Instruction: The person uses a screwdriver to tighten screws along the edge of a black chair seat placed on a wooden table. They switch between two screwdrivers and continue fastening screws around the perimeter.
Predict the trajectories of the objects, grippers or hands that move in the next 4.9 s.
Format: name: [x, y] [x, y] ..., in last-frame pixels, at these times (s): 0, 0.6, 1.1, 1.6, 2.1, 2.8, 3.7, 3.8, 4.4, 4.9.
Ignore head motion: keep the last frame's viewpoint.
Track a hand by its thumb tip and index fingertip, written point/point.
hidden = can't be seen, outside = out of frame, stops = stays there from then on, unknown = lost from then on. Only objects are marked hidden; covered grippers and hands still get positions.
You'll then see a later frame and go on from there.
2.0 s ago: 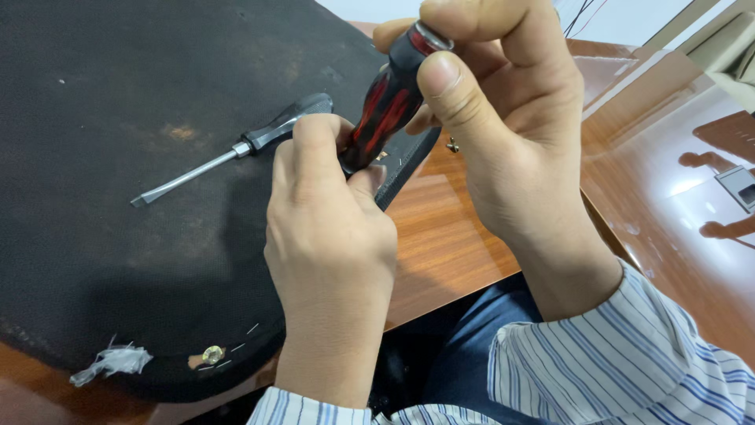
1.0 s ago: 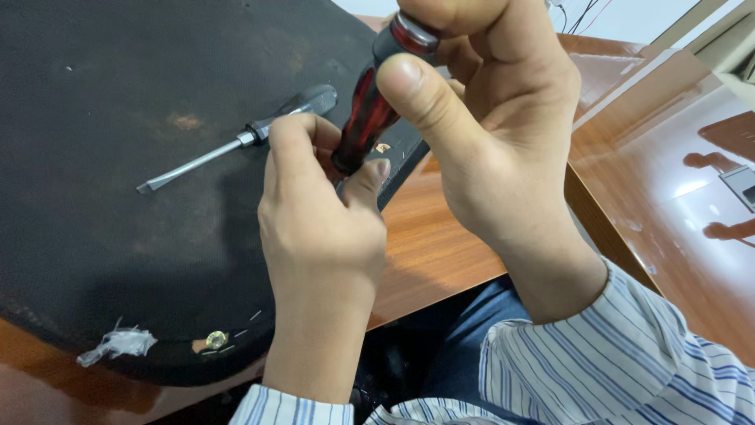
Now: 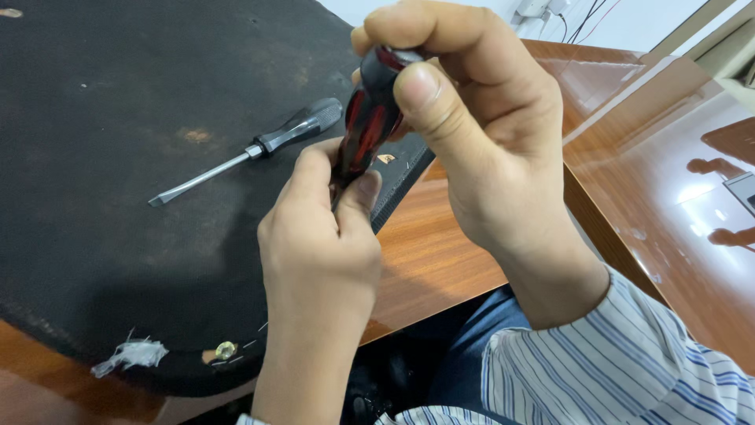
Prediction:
red and black screwdriver: [368, 128] [364, 115] [346, 138] [360, 138] [368, 149] [380, 138] [381, 152] [378, 143] [367, 142] [333, 140]
left hand: [367, 166]/[363, 150] [361, 164]/[355, 160] [364, 177]/[367, 156] [380, 194]/[359, 175] [364, 189]/[343, 175] [356, 202]/[355, 201] [354, 205]/[356, 206] [350, 206]/[354, 207] [353, 206]/[348, 201] [344, 206]/[340, 202]
right hand: [415, 87]/[395, 52] [413, 72]/[389, 44] [396, 86]/[371, 75] [415, 36]/[380, 56] [422, 17]/[376, 78] [434, 43]/[414, 69] outside/[395, 95] outside/[383, 80] [372, 53]/[376, 37] [348, 80]/[343, 27]

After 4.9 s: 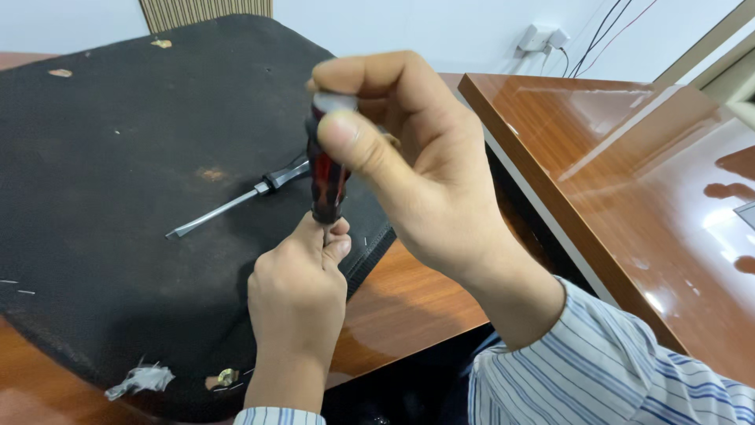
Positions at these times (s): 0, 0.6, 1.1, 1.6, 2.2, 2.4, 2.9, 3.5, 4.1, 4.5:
red and black screwdriver: [328, 177] [338, 190] [337, 194] [352, 183] [351, 172] [346, 187] [353, 174] [350, 183] [358, 167] [358, 181]
left hand: [343, 235]/[341, 231] [341, 237]/[337, 243] [345, 238]/[348, 243] [347, 236]/[336, 244] [342, 238]/[335, 248] [344, 242]/[334, 248] [345, 239]/[335, 244] [343, 242]/[332, 238] [345, 243]/[339, 236] [339, 238]/[335, 250]
right hand: [327, 135]/[326, 88] [342, 141]/[350, 105] [343, 162]/[339, 120] [379, 146]/[358, 124] [368, 118]/[357, 105] [352, 146]/[352, 121] [377, 129]/[354, 109] [358, 150]/[343, 113] [363, 120]/[347, 94] [367, 148]/[354, 124]

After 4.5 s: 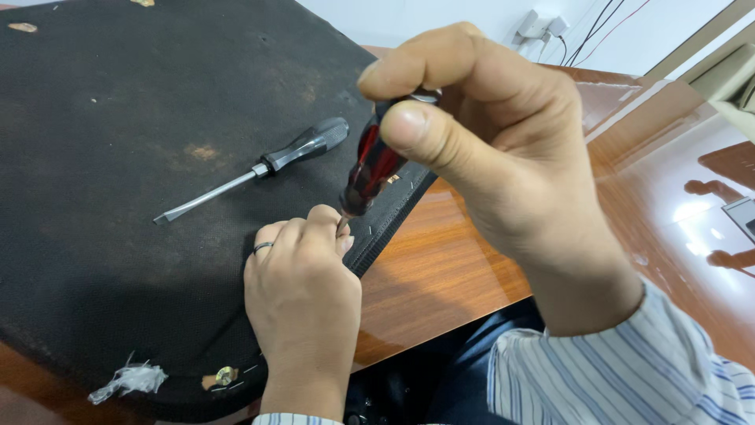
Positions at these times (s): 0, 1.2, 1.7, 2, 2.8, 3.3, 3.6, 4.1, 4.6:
red and black screwdriver: [373, 165] [359, 177] [354, 180] [380, 180] [370, 162] [371, 146] [368, 148] [380, 153] [375, 168]
left hand: [342, 227]/[338, 240] [350, 230]/[340, 241] [353, 236]/[343, 252] [357, 216]/[355, 227] [374, 191]/[370, 146] [375, 166]/[363, 154] [368, 176]/[368, 143] [388, 187]/[370, 146] [382, 202]/[374, 186]
right hand: [400, 125]/[383, 98] [391, 148]/[354, 92] [400, 165]/[370, 105] [407, 171]/[413, 107] [417, 122]/[401, 92] [389, 102]/[398, 72] [391, 92]/[394, 80] [346, 97]/[399, 104] [384, 160]/[377, 144]

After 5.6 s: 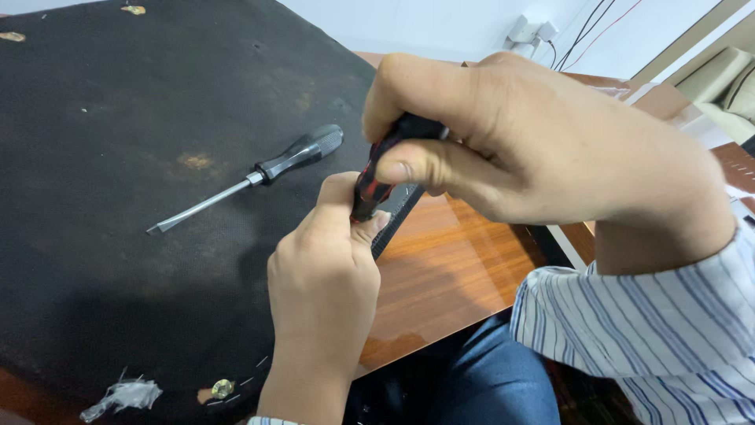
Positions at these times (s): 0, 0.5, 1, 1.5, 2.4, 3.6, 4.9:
red and black screwdriver: [376, 177] [380, 170] [358, 173] [362, 218] [370, 190] [377, 171] [405, 177]
left hand: [377, 203]/[367, 193] [377, 204]/[365, 186] [351, 221]/[349, 222] [355, 223]/[358, 238] [349, 230]/[357, 217] [348, 224]/[353, 217] [299, 252]/[322, 212]
right hand: [383, 176]/[387, 147] [349, 125]/[383, 105] [340, 169]/[359, 152] [445, 92]/[464, 193] [358, 45]/[348, 183] [419, 4]/[398, 91] [469, 21]/[474, 107]

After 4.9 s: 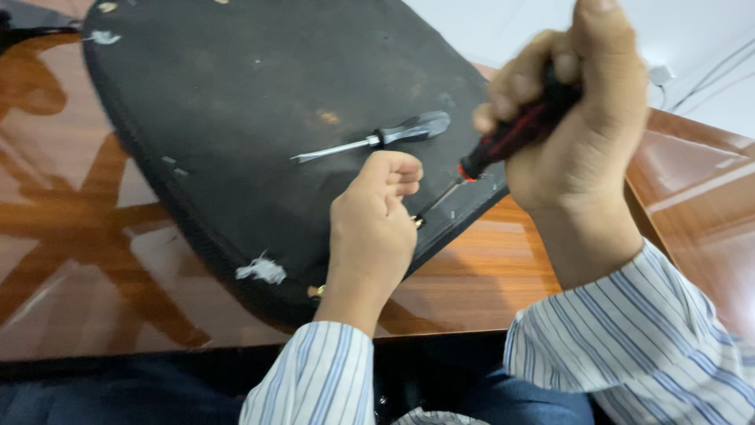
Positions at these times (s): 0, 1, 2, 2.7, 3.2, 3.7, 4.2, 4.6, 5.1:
red and black screwdriver: [501, 142] [504, 147] [418, 195] [400, 181] [413, 173] [394, 183] [398, 177] [396, 205] [408, 197]
black chair seat: [300, 113] [284, 110] [288, 104] stops
left hand: [388, 196]/[415, 168] [381, 255]/[308, 194] [381, 255]/[330, 200] [384, 216]/[377, 184] [309, 251]/[316, 203] [319, 244]/[341, 211] [381, 230]/[379, 185] [384, 246]/[381, 206] [402, 218]/[386, 198]
right hand: [595, 18]/[578, 95] [579, 97]/[587, 82] [438, 161]/[455, 104] [402, 183]/[378, 119] [443, 166]/[414, 125] [412, 168]/[413, 123] [410, 156]/[392, 101] [421, 224]/[386, 215] [448, 63]/[462, 162]

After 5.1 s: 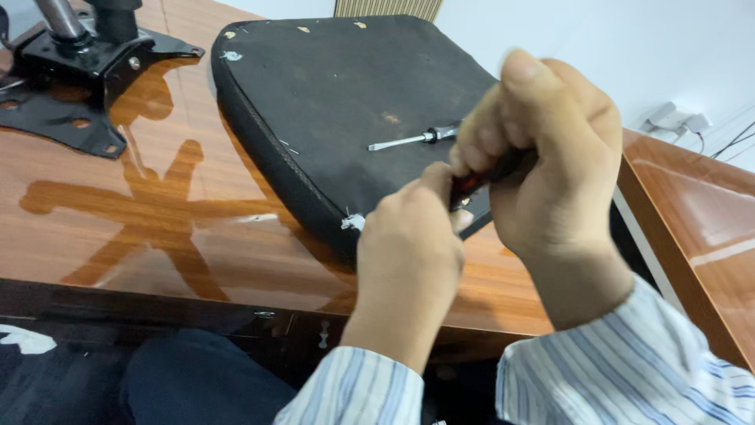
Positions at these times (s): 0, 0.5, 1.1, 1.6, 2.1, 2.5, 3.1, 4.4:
red and black screwdriver: [474, 183] [482, 191] [484, 200] [491, 186] [481, 207] [489, 180] [476, 164] [471, 205]
left hand: [462, 209]/[448, 193] [457, 214]/[459, 188] [447, 229]/[460, 198] [447, 216]/[442, 206] [455, 230]/[446, 223] [447, 219]/[437, 228] [446, 219]/[443, 223] [432, 242]/[430, 237]
right hand: [524, 73]/[525, 148] [574, 65]/[538, 140] [560, 80]/[538, 164] [608, 50]/[560, 153] [570, 87]/[551, 175] [562, 60]/[538, 132] [540, 86]/[522, 108] [484, 209]/[479, 191]

